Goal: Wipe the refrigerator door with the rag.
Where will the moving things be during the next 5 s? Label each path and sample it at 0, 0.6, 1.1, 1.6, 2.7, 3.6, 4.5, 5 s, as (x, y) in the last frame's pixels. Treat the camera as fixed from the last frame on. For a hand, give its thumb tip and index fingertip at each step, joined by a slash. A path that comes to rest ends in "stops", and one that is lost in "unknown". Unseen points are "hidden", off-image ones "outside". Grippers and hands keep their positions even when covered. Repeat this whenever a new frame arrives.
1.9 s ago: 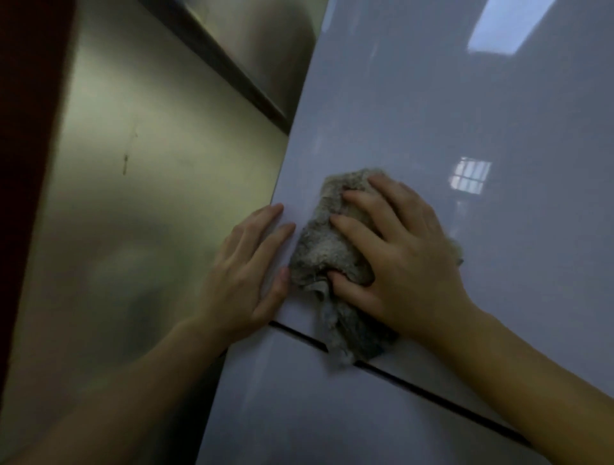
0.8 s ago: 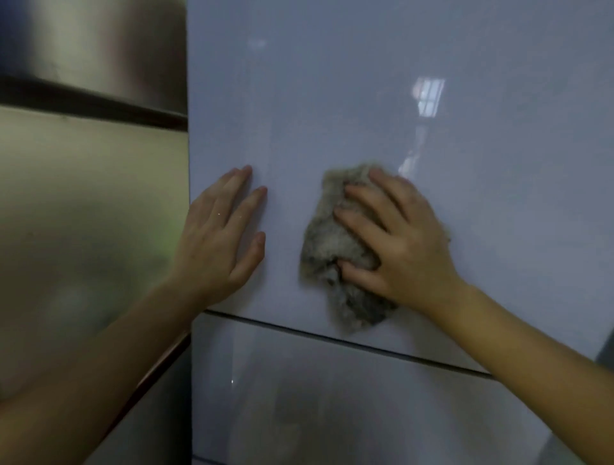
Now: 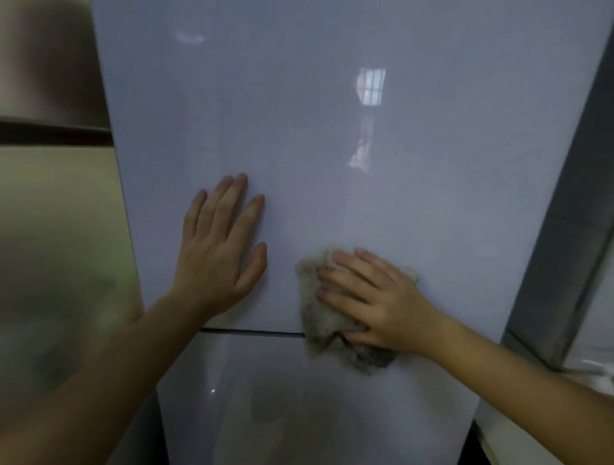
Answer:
gray rag: (345, 309) (419, 307) (419, 183) (313, 142) outside outside outside outside
left hand: (260, 238)/(252, 195) (296, 229)/(292, 186) (270, 134)/(266, 91) (177, 138)/(171, 104) outside outside (149, 6)/outside outside
right hand: (333, 314)/(325, 279) (407, 311)/(419, 265) (408, 183)/(434, 129) (303, 149)/(308, 87) outside outside outside outside

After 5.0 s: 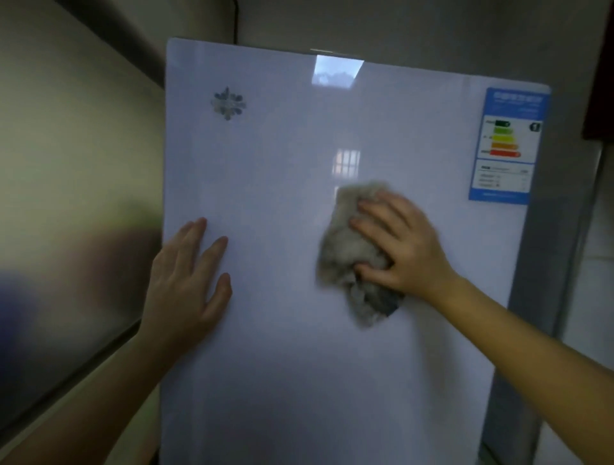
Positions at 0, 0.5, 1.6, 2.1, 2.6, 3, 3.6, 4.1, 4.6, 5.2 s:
gray rag: (361, 251) (421, 351) (442, 302) (387, 248) (301, 306) (290, 354) (239, 353) (248, 373) (323, 419) outside
left hand: (225, 273)/(217, 238) (304, 272)/(297, 238) (313, 273)/(303, 236) (239, 293)/(229, 259) (216, 305)/(213, 267) (213, 305)/(209, 267) (192, 328)/(188, 293) (197, 337)/(191, 300) (234, 353)/(229, 317) (282, 387)/(279, 348)
right hand: (352, 253)/(359, 212) (411, 358)/(403, 317) (429, 306)/(425, 271) (371, 248)/(377, 209) (287, 304)/(282, 271) (278, 359)/(268, 328) (229, 350)/(228, 318) (237, 370)/(241, 339) (312, 420)/(308, 385) outside/(361, 464)

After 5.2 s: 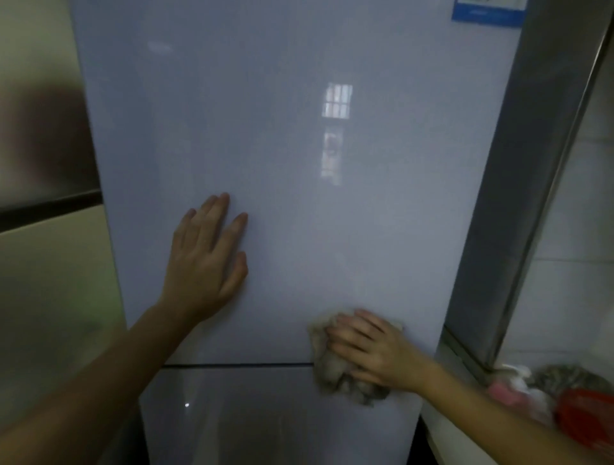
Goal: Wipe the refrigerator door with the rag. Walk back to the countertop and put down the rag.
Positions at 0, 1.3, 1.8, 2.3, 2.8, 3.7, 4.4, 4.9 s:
gray rag: (349, 359) (255, 257) (199, 298) (207, 323) (249, 186) (261, 380) outside hidden
left hand: (240, 249)/(236, 213) (183, 208)/(184, 172) (143, 226)/(145, 195) (139, 241)/(138, 208) (176, 195)/(175, 170) (173, 406)/(179, 389) outside outside
right hand: (341, 358)/(330, 335) (247, 259)/(244, 225) (192, 300)/(178, 267) (201, 326)/(185, 300) (239, 188)/(247, 145) (276, 374)/(276, 353) outside unknown

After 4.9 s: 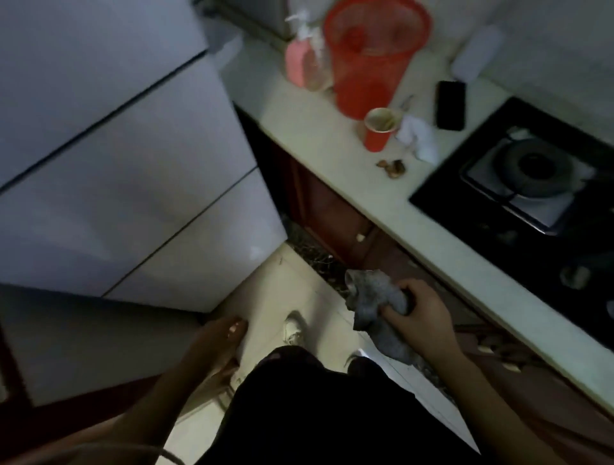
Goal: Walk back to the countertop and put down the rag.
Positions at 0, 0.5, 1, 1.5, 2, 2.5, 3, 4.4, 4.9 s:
gray rag: (382, 312) (472, 453) outside outside outside outside hidden hidden outside
left hand: (244, 323)/(244, 326) (371, 308)/(357, 312) (443, 427)/(426, 414) outside outside outside outside outside outside
right hand: (381, 308)/(390, 294) (477, 456)/outside outside outside outside outside unknown

